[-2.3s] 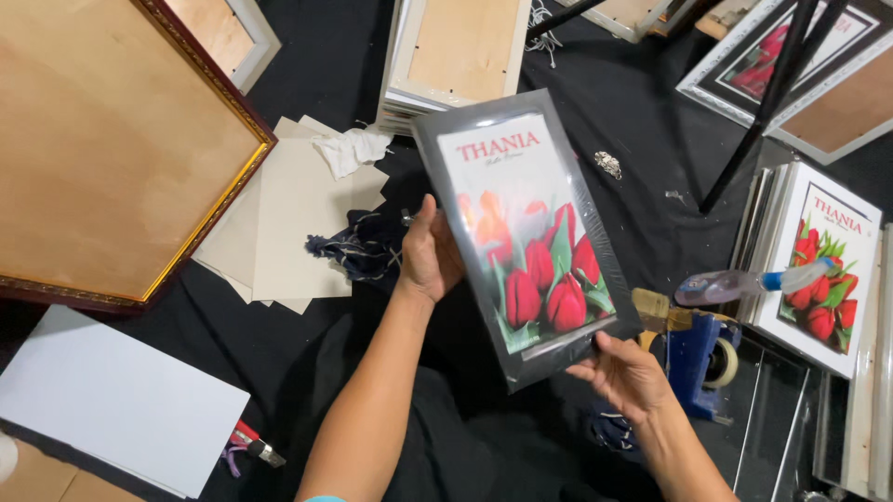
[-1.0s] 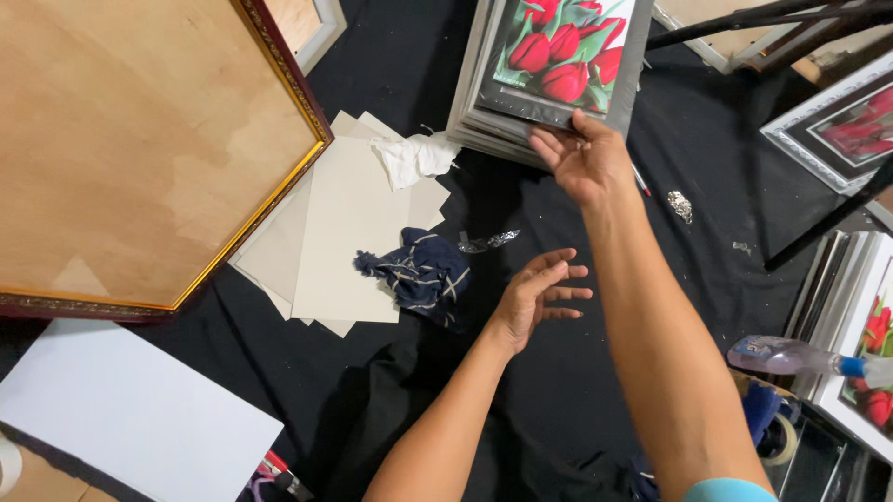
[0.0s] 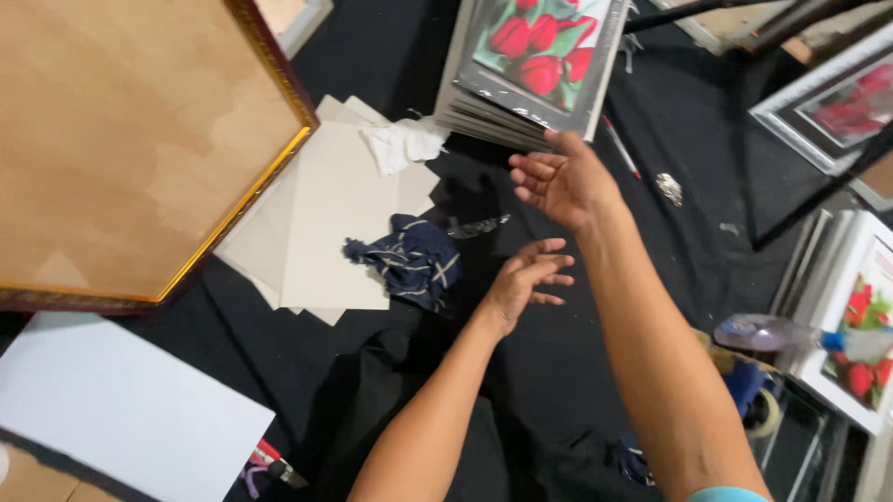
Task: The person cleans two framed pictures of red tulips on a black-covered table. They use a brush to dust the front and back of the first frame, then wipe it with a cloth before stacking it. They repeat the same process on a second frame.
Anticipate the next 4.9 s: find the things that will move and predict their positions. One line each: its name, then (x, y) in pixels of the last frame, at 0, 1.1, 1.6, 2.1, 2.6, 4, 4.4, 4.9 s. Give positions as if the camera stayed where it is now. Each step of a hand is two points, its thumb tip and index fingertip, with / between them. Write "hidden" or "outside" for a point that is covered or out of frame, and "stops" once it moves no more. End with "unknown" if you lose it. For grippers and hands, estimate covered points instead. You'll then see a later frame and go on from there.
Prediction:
white-framed tulip picture: (858, 321) (858, 321) (858, 321) (858, 321) (858, 321) outside outside (660, 331)
left hand: (556, 262)/(563, 245) (488, 318)/(425, 283) (508, 335)/(461, 284) (550, 408)/(532, 317) (547, 403)/(528, 308) (545, 404)/(526, 309) (572, 388)/(530, 311) (554, 332)/(566, 320)
right hand: (546, 133)/(530, 158) (596, 430)/(599, 406) (609, 441)/(607, 413) (836, 387)/(812, 386) (812, 349)/(774, 354) outside outside (779, 448)/(764, 414)

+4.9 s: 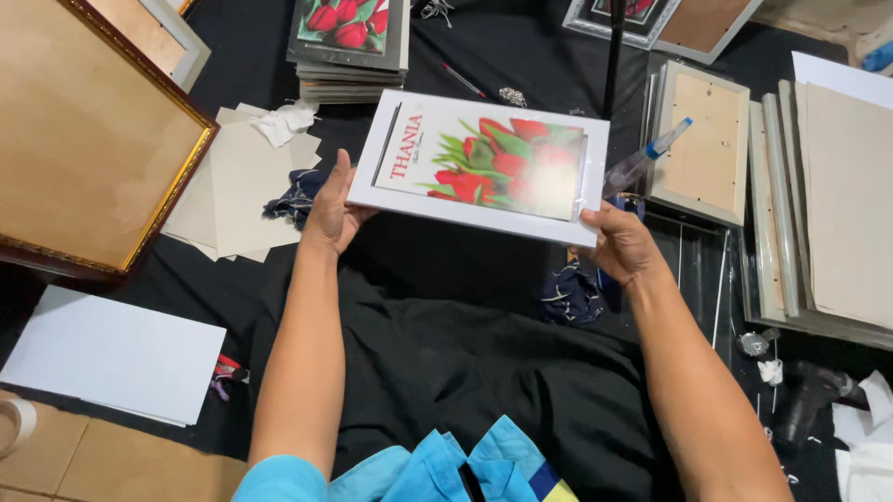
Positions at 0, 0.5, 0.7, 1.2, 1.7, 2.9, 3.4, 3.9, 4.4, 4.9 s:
white-framed tulip picture: (481, 167) (461, 222) (464, 228) (465, 228) (464, 227) stops
paintbrush with red-tipped handle: (570, 219) (570, 219) (570, 219) (570, 219) (570, 219) (550, 205) (553, 210) (554, 222) (532, 220) (570, 186)
left hand: (343, 146)/(384, 161) (406, 208)/(368, 231) (401, 220)/(372, 233) (406, 218)/(377, 224) (411, 221)/(380, 229) (427, 251)/(402, 216) (418, 256)/(397, 225) (424, 247)/(403, 223) (408, 228)/(391, 208) (461, 241)/(457, 197)
right hand: (581, 214)/(572, 199) (536, 256)/(540, 250) (536, 256)/(540, 253) (535, 251)/(551, 248) (538, 242)/(554, 241) (558, 203)/(552, 202) (544, 212)/(552, 214) (547, 219)/(554, 221) (536, 210)/(537, 211) (575, 182)/(576, 182)

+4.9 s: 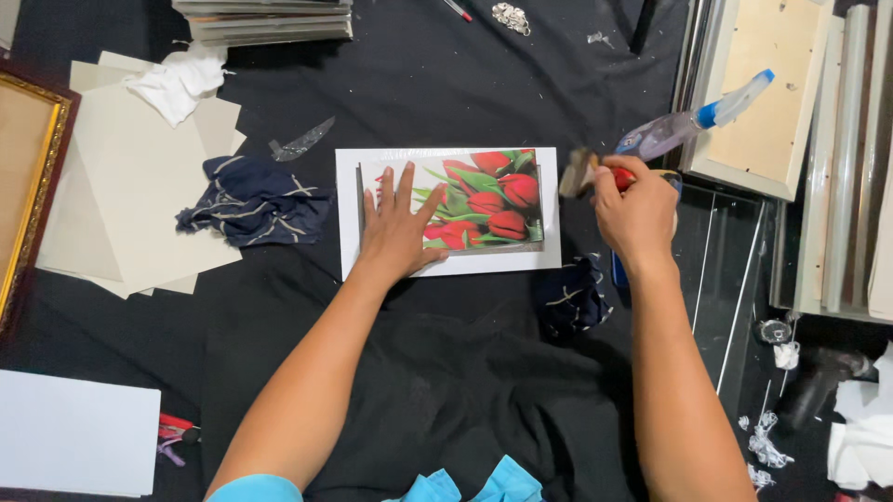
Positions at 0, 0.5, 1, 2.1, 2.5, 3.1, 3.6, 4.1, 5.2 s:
paintbrush with red-tipped handle: (592, 173) (570, 205) (582, 188) (508, 162) (403, 148) (350, 211) (340, 234) (507, 235) hidden
left hand: (447, 253)/(438, 189) (443, 261)/(442, 206) (443, 261)/(442, 206) (456, 251)/(456, 230) (449, 249)/(455, 228) (449, 256)/(455, 238) (452, 257)/(462, 247) (456, 293)/(460, 233) (439, 285)/(438, 234)
right hand: (601, 176)/(600, 170) (578, 201)/(571, 204) (602, 174)/(597, 183) (504, 175)/(512, 170) (389, 151)/(399, 155) (348, 202)/(354, 200) (333, 212)/(343, 219) (510, 251)/(508, 237) (516, 230)/(511, 238)

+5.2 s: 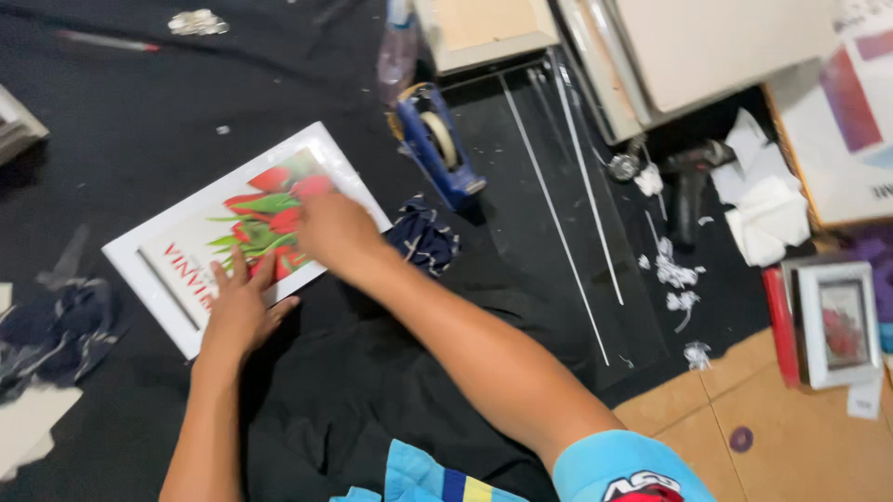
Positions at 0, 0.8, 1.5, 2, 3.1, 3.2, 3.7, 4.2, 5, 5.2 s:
white-framed tulip picture: (248, 234) (255, 235) (258, 231) (251, 235) (226, 254) (238, 240) (262, 229) (256, 232) stops
paintbrush with red-tipped handle: hidden (277, 288) (239, 330) (333, 212) (378, 133) stops
small navy checked cloth: (423, 236) (423, 236) (423, 236) (423, 236) (404, 244) (418, 241) (252, 322) (359, 253) (323, 163) (357, 188)
left hand: (294, 302)/(271, 256) (245, 269)/(228, 226) (222, 252)/(226, 229) (230, 257)/(223, 233) (189, 289)/(193, 258) (218, 303)/(219, 268) (244, 282)/(246, 245) (238, 277)/(245, 248) (305, 299)/(286, 255) (300, 305)/(281, 256)
right hand: (301, 220)/(313, 228) (262, 295)/(259, 288) (224, 337)/(218, 330) (317, 204)/(319, 206) (406, 269)/(416, 223) (429, 261)/(435, 237) (249, 359)/(222, 342) (345, 289)/(381, 237) (340, 180)/(324, 133) (364, 169)/(345, 162)

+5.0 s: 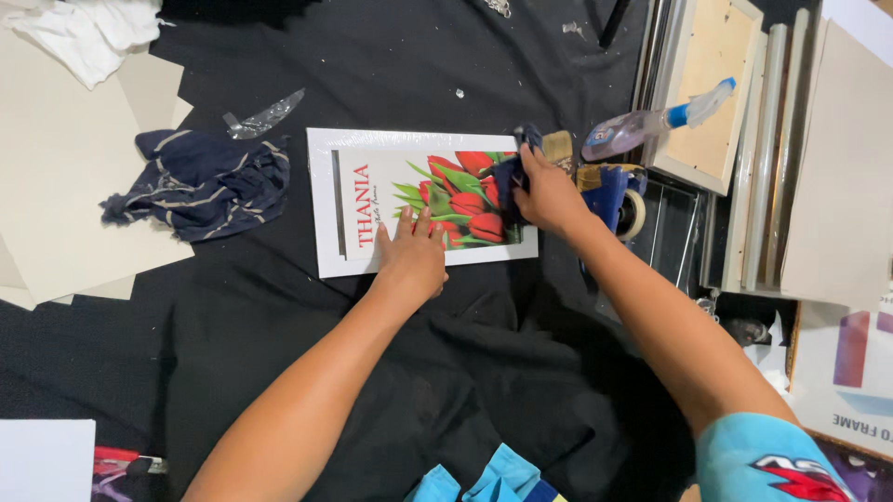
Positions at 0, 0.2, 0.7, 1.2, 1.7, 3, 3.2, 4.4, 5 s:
small navy checked cloth: (513, 170) (534, 209) (510, 167) (515, 232) (343, 134) (413, 163) (497, 234) (504, 208) (507, 243)
left hand: (441, 280)/(435, 229) (439, 284)/(435, 229) (438, 285)/(434, 226) (426, 286)/(435, 226) (430, 269)/(436, 235) (432, 236)/(435, 234) (424, 223)/(419, 210) (421, 238)/(411, 203) (434, 240)/(413, 204)
right hand: (516, 191)/(522, 144) (545, 196)/(534, 181) (528, 176)/(528, 153) (529, 237)/(527, 230) (354, 148)/(352, 143) (466, 186)/(463, 182) (478, 275)/(492, 250) (491, 198)/(528, 180) (486, 285)/(505, 244)

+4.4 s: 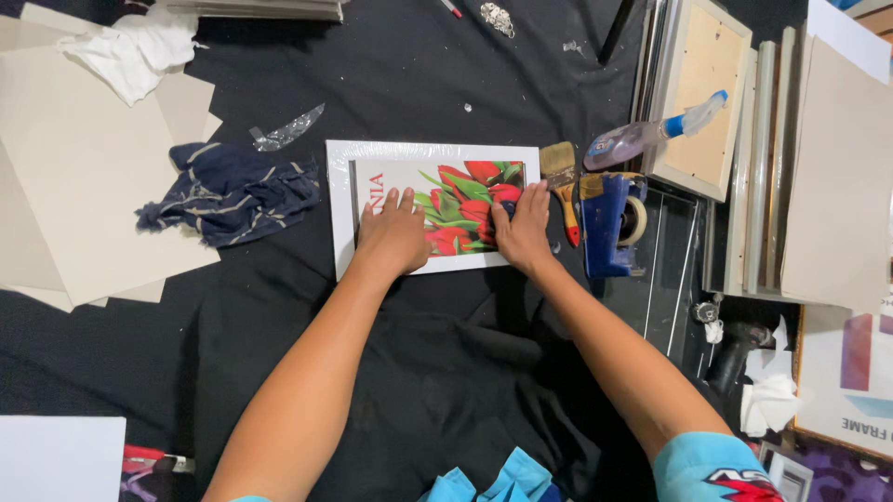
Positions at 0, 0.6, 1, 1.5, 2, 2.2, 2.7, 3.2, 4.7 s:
small navy checked cloth: (508, 213) (511, 244) (520, 219) (531, 187) (341, 145) (370, 147) (434, 144) (339, 244) (362, 137)
left hand: (428, 243)/(418, 211) (441, 245)/(420, 211) (451, 239)/(420, 217) (435, 250)/(421, 215) (433, 260)/(416, 225) (436, 268)/(415, 221) (435, 245)/(426, 208) (443, 224)/(412, 206) (433, 268)/(407, 213)
right hand: (495, 205)/(531, 187) (492, 289)/(510, 249) (395, 323)/(391, 283) (499, 206)/(527, 175) (315, 168)/(327, 152) (350, 175)/(373, 142) (430, 171)/(437, 134) (351, 303)/(351, 286) (339, 186)/(347, 155)

